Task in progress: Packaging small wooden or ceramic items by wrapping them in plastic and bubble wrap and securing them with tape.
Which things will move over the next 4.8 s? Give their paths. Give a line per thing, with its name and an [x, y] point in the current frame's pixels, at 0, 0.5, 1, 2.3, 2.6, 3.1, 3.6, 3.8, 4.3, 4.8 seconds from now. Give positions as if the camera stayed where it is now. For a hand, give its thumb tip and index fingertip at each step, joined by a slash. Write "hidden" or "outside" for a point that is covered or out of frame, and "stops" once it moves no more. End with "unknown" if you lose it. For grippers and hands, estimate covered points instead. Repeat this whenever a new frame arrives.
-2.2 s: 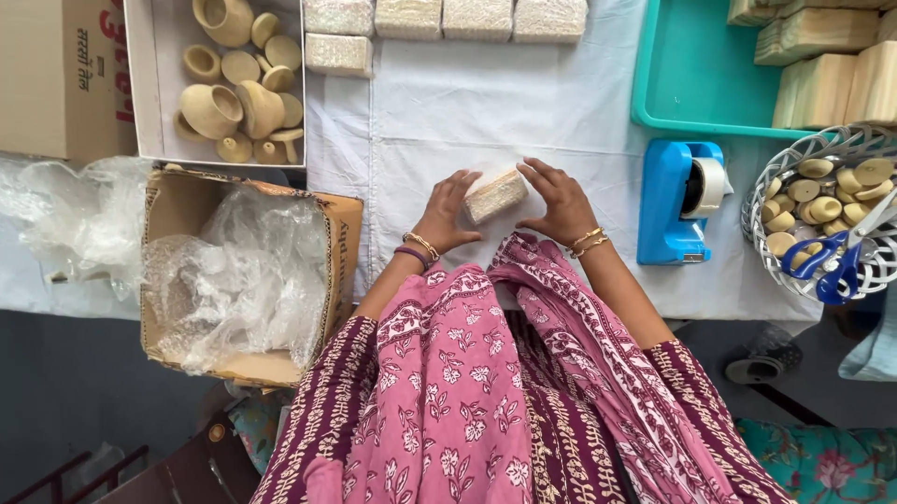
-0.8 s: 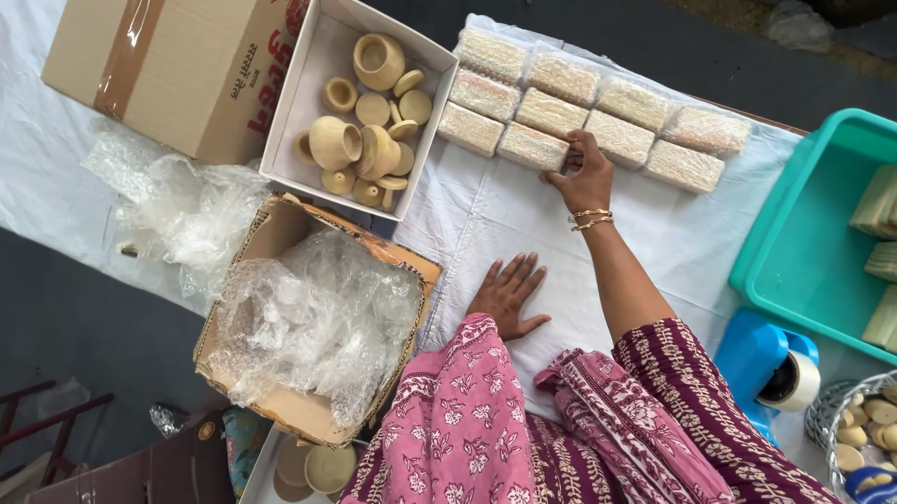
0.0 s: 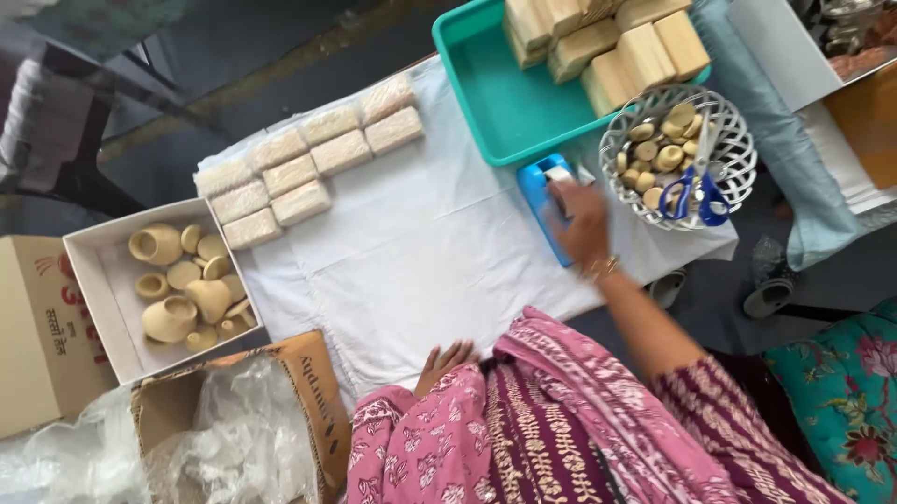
wooden box with swivel lid: [646, 59] [636, 52] hidden [440, 269] [442, 270] [451, 267] [440, 281] [441, 271] [434, 284] [431, 277]
small white wiping cloth: hidden [570, 191] [570, 191] [559, 171] [529, 165] [382, 306] [427, 270] [455, 266] [377, 303] [451, 258]
left hand: [474, 379]/[473, 344] [384, 394]/[375, 381] [369, 387]/[360, 373] [431, 323]/[402, 287] [420, 318]/[400, 291] [405, 311]/[391, 295] [410, 318]/[385, 299] [400, 318]/[381, 294] [401, 312]/[389, 307] [402, 314]/[386, 305]
right hand: [542, 213]/[550, 188] [618, 101]/[654, 68] unknown

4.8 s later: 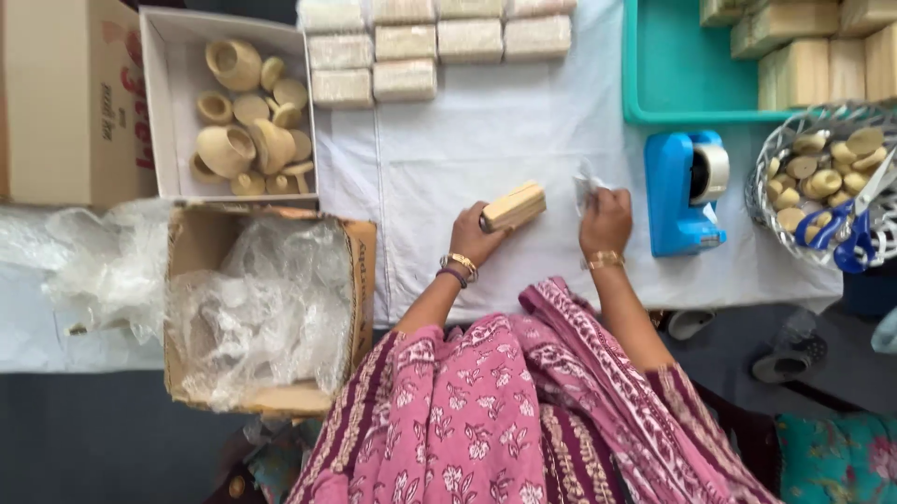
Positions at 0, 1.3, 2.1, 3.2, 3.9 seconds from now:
wooden box with swivel lid: [513, 207] [519, 182] [511, 185] [544, 164] [524, 167]
small white wiping cloth: [589, 188] [496, 184] [553, 154] [561, 218] [565, 229]
left hand: [509, 226]/[495, 210] [504, 210]/[498, 192] [505, 211]/[497, 180] [535, 181]/[549, 172] [512, 192]/[531, 166]
right hand: [585, 198]/[586, 190] [512, 192]/[506, 179] [549, 167]/[555, 154] [586, 212]/[575, 201] [580, 218]/[570, 199]

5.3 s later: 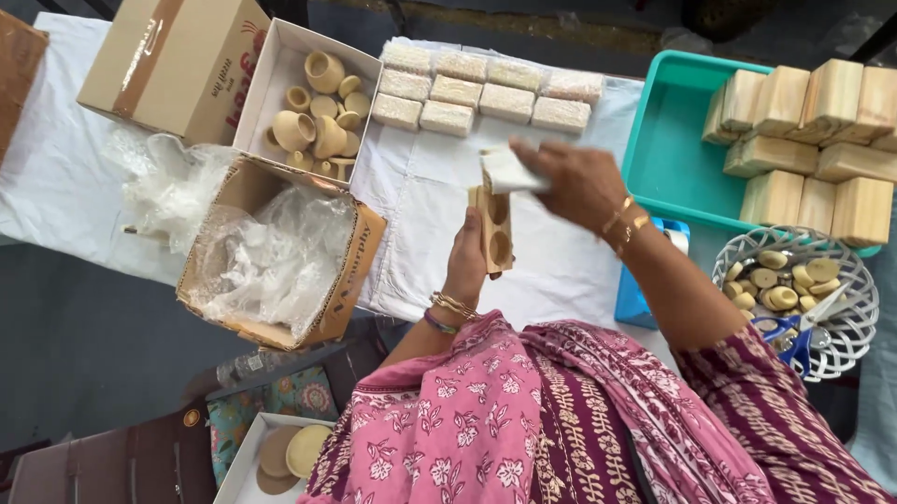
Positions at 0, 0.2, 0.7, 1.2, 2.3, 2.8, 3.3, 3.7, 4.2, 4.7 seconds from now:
wooden box with swivel lid: [495, 227] [515, 236] [497, 226] [484, 181] [487, 239] [474, 192] [488, 188] [509, 225] [507, 236] [523, 243]
small white wiping cloth: [510, 171] [561, 111] [489, 221] [472, 220] [477, 176] [475, 215] [485, 217] [524, 154] [532, 153] [519, 201]
left hand: [476, 215]/[506, 219] [486, 215]/[526, 221] [497, 220]/[505, 216] [464, 182]/[489, 175] [461, 205]/[493, 195] [441, 198]/[477, 192] [457, 177]/[476, 162] [529, 221]/[513, 193] [523, 237]/[512, 210] [508, 207]/[532, 203]
right hand: [529, 190]/[517, 140] [545, 137]/[568, 83] [517, 215]/[503, 199] [509, 224]/[494, 209] [481, 213]/[476, 195] [477, 233]/[468, 211] [494, 241]/[480, 222] [538, 176]/[528, 159] [542, 160]/[541, 151] [534, 195]/[539, 185]

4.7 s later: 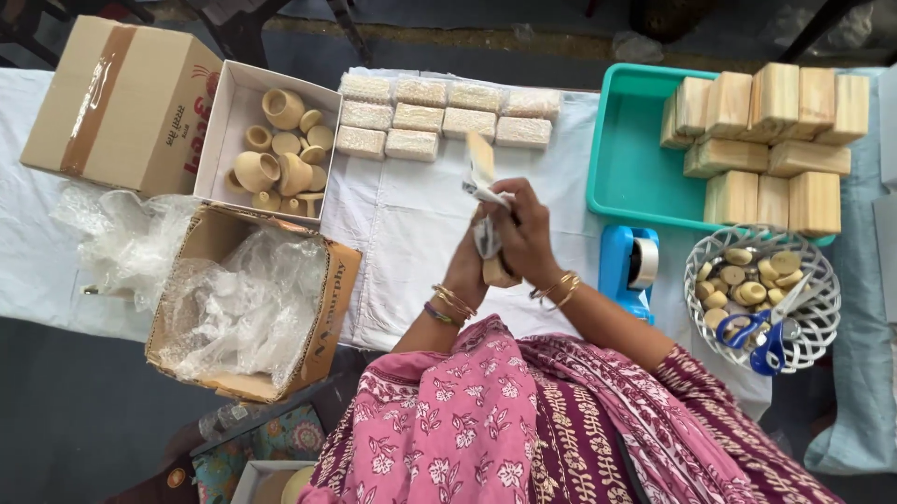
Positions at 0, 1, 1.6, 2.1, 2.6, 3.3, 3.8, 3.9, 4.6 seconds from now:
wooden box with swivel lid: [495, 249] [477, 255] [476, 239] [484, 257] [464, 265] [459, 259] [459, 262] [460, 261] [482, 266]
small white wiping cloth: [485, 210] [514, 225] [621, 230] [638, 249] [655, 269] stops
left hand: [476, 215]/[500, 209] [462, 217]/[489, 221] [468, 213]/[479, 206] [465, 220]/[485, 221] [419, 224]/[472, 226] [412, 223]/[467, 222] [414, 226]/[465, 226] [416, 226]/[466, 227] [436, 227]/[488, 226]
right hand: [498, 203]/[502, 193] [513, 258]/[506, 247] [612, 250]/[612, 243] [663, 256]/[645, 252] [713, 284]/[706, 272] [706, 272]/[698, 265] [696, 276]/[699, 272] [688, 269]/[695, 279] [501, 247]/[508, 237]

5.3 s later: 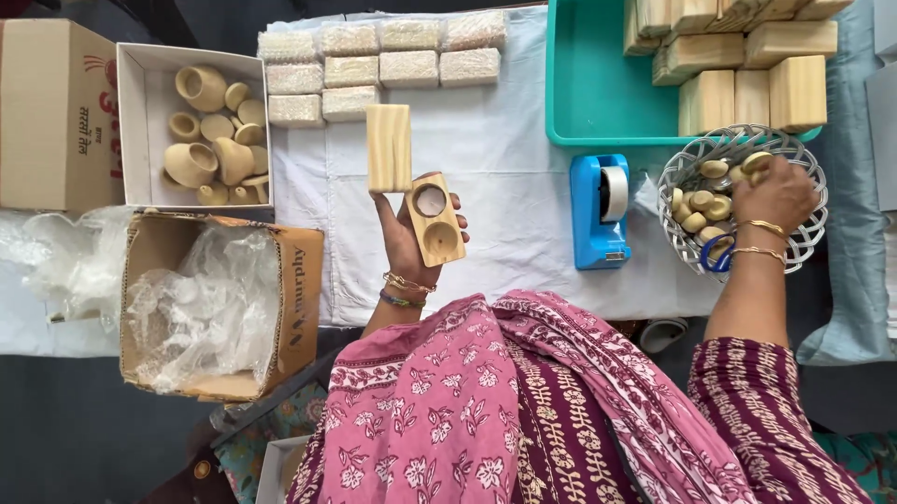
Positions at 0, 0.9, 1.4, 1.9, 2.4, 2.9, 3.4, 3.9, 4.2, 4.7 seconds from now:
wooden box with swivel lid: [435, 220] [435, 215] [438, 206] [459, 215] [424, 183] [445, 177] [463, 172] [481, 167] stops
tealight candle: [430, 200] [419, 201] [419, 191] [450, 196] hidden hidden hidden hidden hidden hidden
clear bubble wrap sheet: hidden hidden hidden hidden hidden hidden hidden [261, 264] [258, 197] [244, 178]
crumpled bunch of bubble wrap: [205, 308] [205, 308] [205, 308] [205, 308] [205, 308] [205, 308] [224, 309] [190, 339] [156, 334] [111, 347]
left hand: [369, 194]/[435, 178] [355, 199]/[422, 174] [355, 187]/[426, 165] [385, 174]/[458, 171] [349, 169]/[400, 138] [398, 180]/[400, 151] [229, 287]/[181, 292] [202, 280]/[197, 281] [138, 313]/[133, 318] [109, 339]/[97, 331]
right hand: [747, 184]/[758, 174] [717, 173]/[749, 164] [628, 164]/[631, 153] [453, 226]/[435, 180] [443, 232]/[449, 194] [445, 214]/[451, 165] [457, 198]/[442, 141] [271, 250]/[261, 218] [292, 167]/[295, 177] [281, 229]/[264, 216]

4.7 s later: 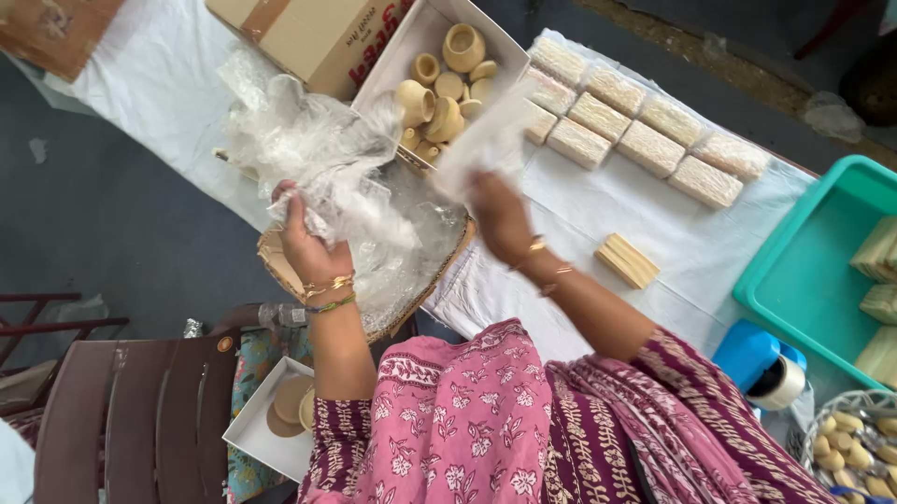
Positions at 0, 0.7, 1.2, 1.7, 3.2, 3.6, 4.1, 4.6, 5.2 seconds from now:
clear bubble wrap sheet: [484, 147] [554, 194] [651, 223] [619, 245] [692, 207] [740, 207] [715, 203] [727, 207] [684, 245]
crumpled bunch of bubble wrap: [350, 210] [443, 267] stops
left hand: [307, 194]/[302, 182] [476, 176]/[458, 180] [602, 222]/[629, 208] [546, 192]/[542, 202] [586, 233]/[567, 168] [643, 278]/[660, 222] [610, 219]/[600, 174] [623, 214]/[629, 189] [604, 228]/[600, 184]
right hand: [475, 202]/[473, 184] [624, 204]/[619, 199] [701, 245]/[690, 246] [719, 259]/[706, 267] [716, 272]/[763, 204] [778, 264]/[859, 209] [749, 273]/[791, 236] [801, 274]/[827, 271] [770, 259]/[783, 223]

